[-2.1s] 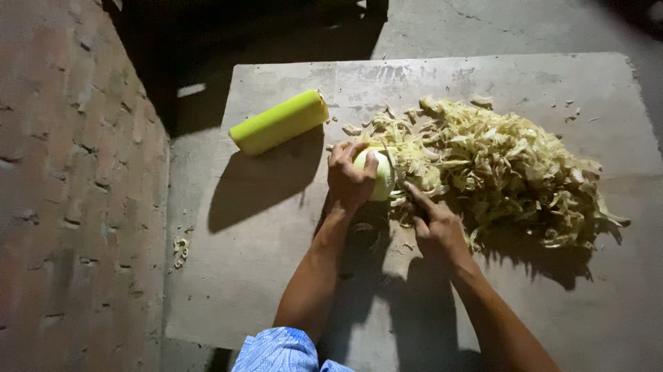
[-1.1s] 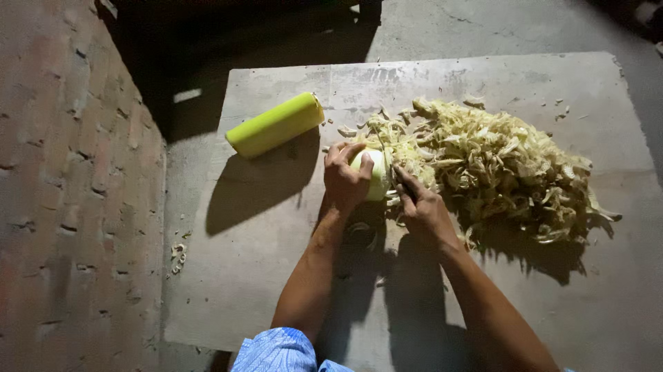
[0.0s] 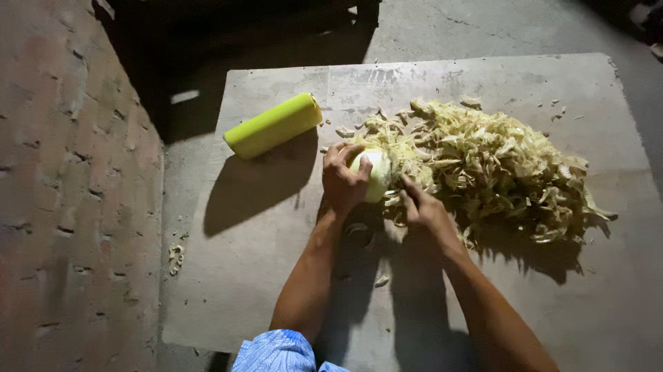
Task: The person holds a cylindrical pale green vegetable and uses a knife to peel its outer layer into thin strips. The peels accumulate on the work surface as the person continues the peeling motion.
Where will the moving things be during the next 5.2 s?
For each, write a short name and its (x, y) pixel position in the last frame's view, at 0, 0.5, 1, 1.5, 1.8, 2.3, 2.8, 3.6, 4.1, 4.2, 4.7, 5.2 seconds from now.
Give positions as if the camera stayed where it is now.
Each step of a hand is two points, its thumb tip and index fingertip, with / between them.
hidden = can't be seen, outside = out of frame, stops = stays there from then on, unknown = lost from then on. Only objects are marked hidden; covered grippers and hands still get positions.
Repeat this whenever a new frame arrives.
dark-handled knife: (399, 181) (402, 191) (400, 199) (397, 197) (384, 165) (392, 181) (399, 187) (396, 171) (406, 192) (400, 197) (399, 210) (393, 193)
right hand: (405, 196)/(404, 178) (401, 204)/(403, 177) (411, 229)/(407, 203) (415, 234)/(404, 196) (406, 207)/(394, 169) (408, 211)/(396, 176) (410, 212)/(405, 184) (402, 184)/(401, 166) (413, 210)/(410, 188) (411, 222)/(406, 197) (409, 240)/(408, 214) (402, 217)/(398, 191)

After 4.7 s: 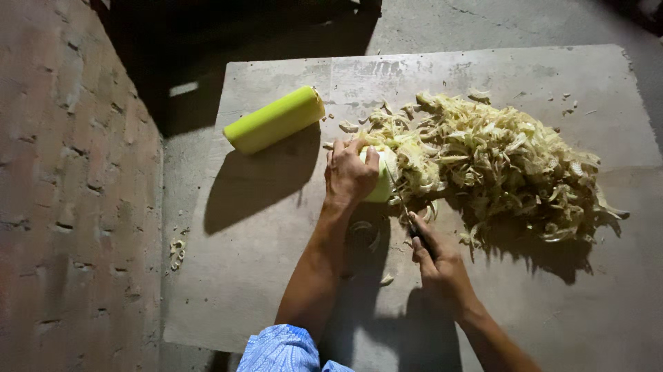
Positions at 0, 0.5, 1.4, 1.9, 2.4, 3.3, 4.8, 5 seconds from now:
dark-handled knife: (405, 210) (399, 192) (401, 191) (401, 184) (403, 196) (403, 186) (401, 191) (407, 203)
right hand: (415, 242)/(414, 215) (408, 217)/(404, 191) (406, 210)/(409, 188) (405, 199)/(405, 177) (408, 213)/(408, 188) (406, 193)/(405, 176) (413, 220)/(409, 196) (416, 226)/(413, 206)

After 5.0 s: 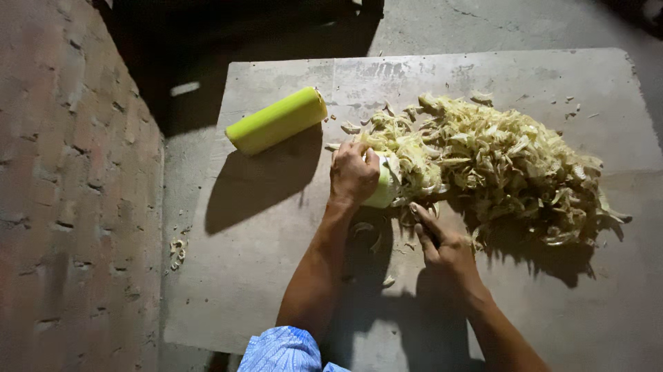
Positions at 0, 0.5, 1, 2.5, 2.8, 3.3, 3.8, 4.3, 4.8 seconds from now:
dark-handled knife: (409, 205) (409, 201) (400, 180) (405, 179) (408, 198) (410, 215) (401, 192) (398, 185) (411, 208)
right hand: (418, 228)/(416, 208) (415, 217)/(413, 200) (408, 198)/(409, 177) (417, 195)/(415, 179) (420, 221)/(416, 199) (420, 241)/(418, 217) (412, 220)/(406, 183) (411, 214)/(405, 182) (416, 226)/(415, 201)

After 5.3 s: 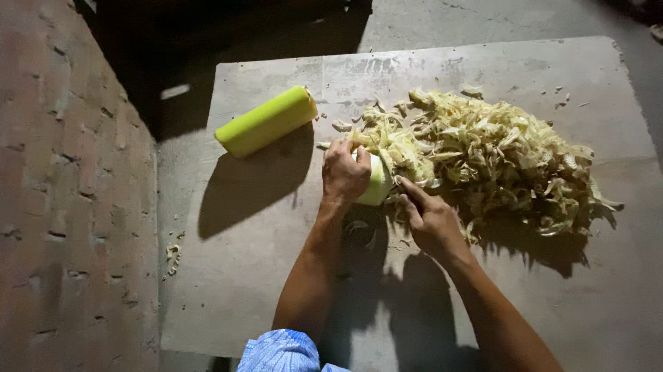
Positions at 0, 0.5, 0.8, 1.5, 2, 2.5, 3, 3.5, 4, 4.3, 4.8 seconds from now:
short pale green vegetable piece: (373, 180) (374, 179) (374, 179) (375, 178) (375, 178) (374, 177) (378, 176) (375, 174) (371, 171) stops
dark-handled knife: (395, 182) (395, 175) (403, 189) (409, 193) (403, 177) (413, 189) (409, 195) (406, 214) (407, 210) (410, 210) (396, 173)
left hand: (361, 149)/(362, 148) (363, 149)/(362, 144) (362, 150)/(361, 147) (363, 150)/(362, 145) (363, 151)/(363, 146) (368, 153)/(364, 145) (369, 154)/(359, 144) (364, 152)/(355, 136) (365, 150)/(357, 132) (363, 146)/(359, 137) (368, 147)/(362, 137)
right hand: (406, 201)/(400, 181) (407, 196)/(402, 177) (412, 204)/(409, 183) (416, 209)/(413, 188) (415, 191)/(411, 175) (417, 205)/(417, 183) (413, 214)/(411, 189) (416, 242)/(416, 213) (415, 235)/(411, 210) (417, 235)/(414, 209) (410, 204)/(403, 173)

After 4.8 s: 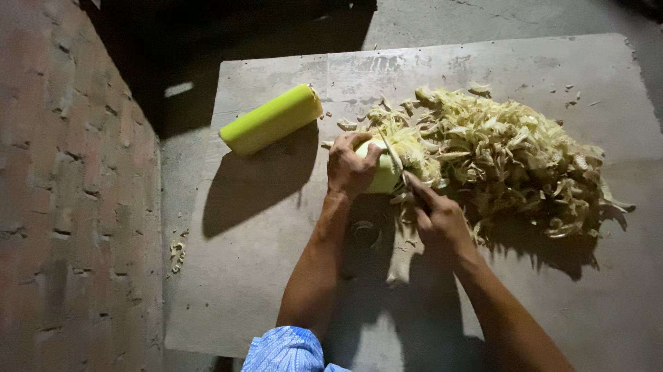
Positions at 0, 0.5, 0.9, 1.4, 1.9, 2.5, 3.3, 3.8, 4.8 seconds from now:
dark-handled knife: (402, 174) (408, 189) (408, 197) (407, 191) (396, 175) (396, 170) (408, 184) (402, 167) (411, 190)
right hand: (416, 205)/(409, 173) (422, 218)/(418, 190) (423, 228)/(417, 200) (424, 222)/(416, 196) (423, 213)/(408, 175) (418, 207)/(407, 171) (419, 205)/(413, 175) (412, 185)/(405, 163) (425, 212)/(417, 193)

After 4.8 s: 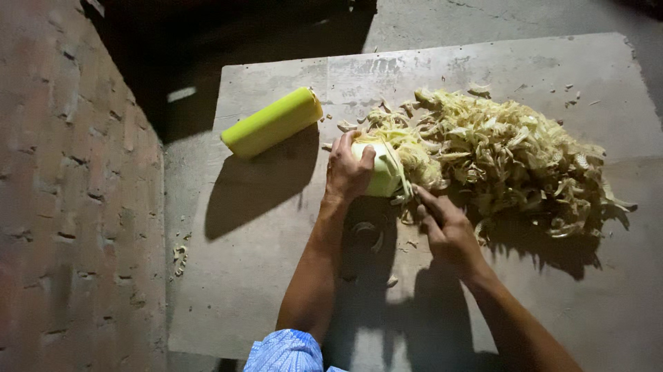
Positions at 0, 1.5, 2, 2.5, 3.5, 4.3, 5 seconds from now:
dark-handled knife: (410, 189) (409, 199) (400, 182) (398, 174) (409, 194) (401, 176) (406, 193)
left hand: (368, 147)/(355, 132) (365, 144)/(363, 135) stops
right hand: (425, 212)/(417, 192) (426, 232)/(419, 206) (418, 215)/(410, 185) (418, 211)/(409, 180) (427, 225)/(420, 193) (420, 204)/(410, 176) (422, 224)/(416, 190)

